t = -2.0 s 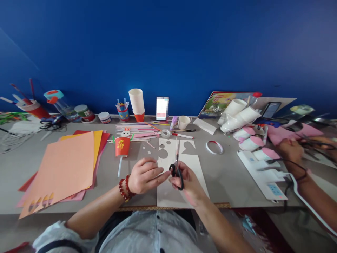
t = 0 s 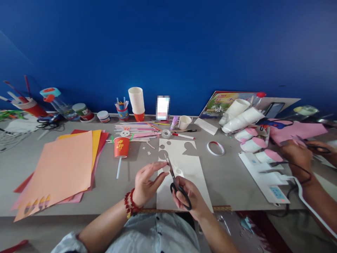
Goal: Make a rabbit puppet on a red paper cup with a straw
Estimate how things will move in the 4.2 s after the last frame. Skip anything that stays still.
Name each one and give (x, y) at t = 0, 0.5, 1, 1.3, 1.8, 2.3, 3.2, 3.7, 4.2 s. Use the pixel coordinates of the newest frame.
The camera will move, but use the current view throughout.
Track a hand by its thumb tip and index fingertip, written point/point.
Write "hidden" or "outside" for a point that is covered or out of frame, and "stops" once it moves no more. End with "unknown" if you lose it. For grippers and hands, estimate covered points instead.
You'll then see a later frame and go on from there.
black-handled scissors: (175, 182) (174, 181) (171, 178) (169, 173) (174, 159) (176, 145) (168, 158) (167, 163) (167, 162)
small white paper circle: (166, 169) (166, 168) (162, 165) (160, 160) (159, 151) (164, 150) (158, 149) stops
left hand: (167, 172)/(168, 165) (166, 172)/(167, 164) (163, 168)/(164, 161) (160, 163)/(162, 156) (159, 155)/(161, 147) (161, 151)/(161, 152) (159, 148)/(157, 152) stops
right hand: (177, 193)/(177, 191) (175, 192)/(178, 190) (172, 188)/(173, 187) (170, 184)/(172, 183) (169, 165)/(173, 167) (165, 150)/(169, 147) (162, 161)/(168, 163) (164, 167)/(169, 169) (165, 167)/(169, 168)

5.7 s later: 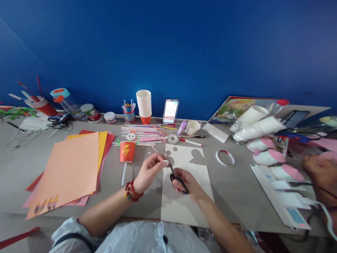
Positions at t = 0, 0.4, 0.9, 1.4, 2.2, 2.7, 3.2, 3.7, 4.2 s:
black-handled scissors: (174, 174) (173, 174) (180, 169) (190, 171) (189, 173) (192, 173) stops
small white paper circle: (166, 162) (165, 162) (165, 160) (165, 159) (169, 167) (164, 171) (171, 172) (160, 169) (157, 174)
white pen with black tip: (193, 137) (193, 137) (193, 137) (193, 137) (193, 137) (192, 137) (213, 150) (185, 182) (184, 188)
black pen cap: (202, 137) (202, 137) (202, 137) (202, 137) (202, 137) (203, 139) (204, 141) (170, 183) (168, 176)
left hand: (167, 161)/(164, 163) (167, 161)/(163, 164) (166, 159)/(163, 161) (168, 162)/(169, 156) (171, 171)/(171, 163) (163, 173)/(166, 167) (170, 174)/(175, 172) (159, 167)/(160, 167) (155, 170)/(157, 172)
right hand: (172, 180)/(176, 180) (172, 180)/(176, 179) (177, 172)/(184, 176) (191, 176)/(197, 175) (193, 179)/(197, 178) (202, 139)/(199, 139) (208, 144)/(206, 144) (177, 182)/(173, 181) (176, 183)/(171, 180)

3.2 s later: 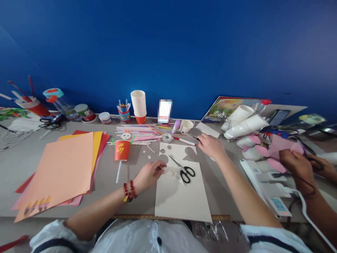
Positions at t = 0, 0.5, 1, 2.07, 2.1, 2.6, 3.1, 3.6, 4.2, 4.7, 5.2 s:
small white paper circle: (164, 169) (154, 166) (152, 171) (150, 172) (150, 172) (150, 172) (150, 172) (151, 171) (149, 173) hidden hidden
white pen with black tip: (204, 147) (177, 175) (176, 182) (226, 159) (223, 163) (175, 169) (211, 140) (210, 134) (215, 153) (163, 179) (156, 181)
black pen cap: (196, 138) (163, 177) (162, 172) (154, 177) (155, 175) (153, 158) (144, 155) stops
folded white paper rectangle: (208, 130) (208, 130) (208, 130) (208, 130) (208, 130) (208, 130) (208, 130) (203, 127) (208, 137) (148, 173) (144, 177)
left hand: (163, 170)/(168, 168) (153, 164)/(154, 165) (150, 168)/(151, 170) (154, 175)/(152, 193) (155, 176)/(155, 193) (150, 164)/(152, 161) (152, 173)/(152, 167) (152, 172)/(152, 170) (150, 172)/(150, 171) (138, 160)/(140, 161) (141, 170)/(142, 172)
right hand: (200, 142)/(198, 141) (170, 177)/(166, 177) (169, 179)/(164, 177) (206, 154)/(204, 153) (205, 153)/(202, 148) (170, 160)/(168, 157) (206, 139)/(207, 135) (205, 133)/(209, 128) (208, 145)/(214, 137) (156, 184)/(155, 167) (150, 183)/(147, 173)

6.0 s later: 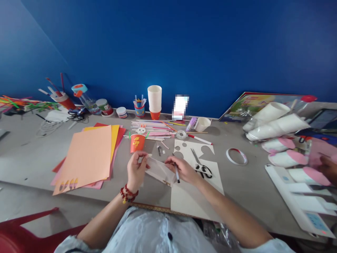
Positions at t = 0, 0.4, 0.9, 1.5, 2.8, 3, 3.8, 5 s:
white pen with black tip: (176, 171) (171, 166) (182, 177) (176, 174) (172, 167) stops
left hand: (148, 155)/(146, 155) (157, 166)/(159, 167) (156, 166)/(159, 167) (155, 173)/(158, 170) (154, 186)/(159, 178) stops
right hand: (166, 164)/(166, 166) (163, 162)/(162, 162) (170, 167)/(163, 157) (164, 170)/(163, 169) stops

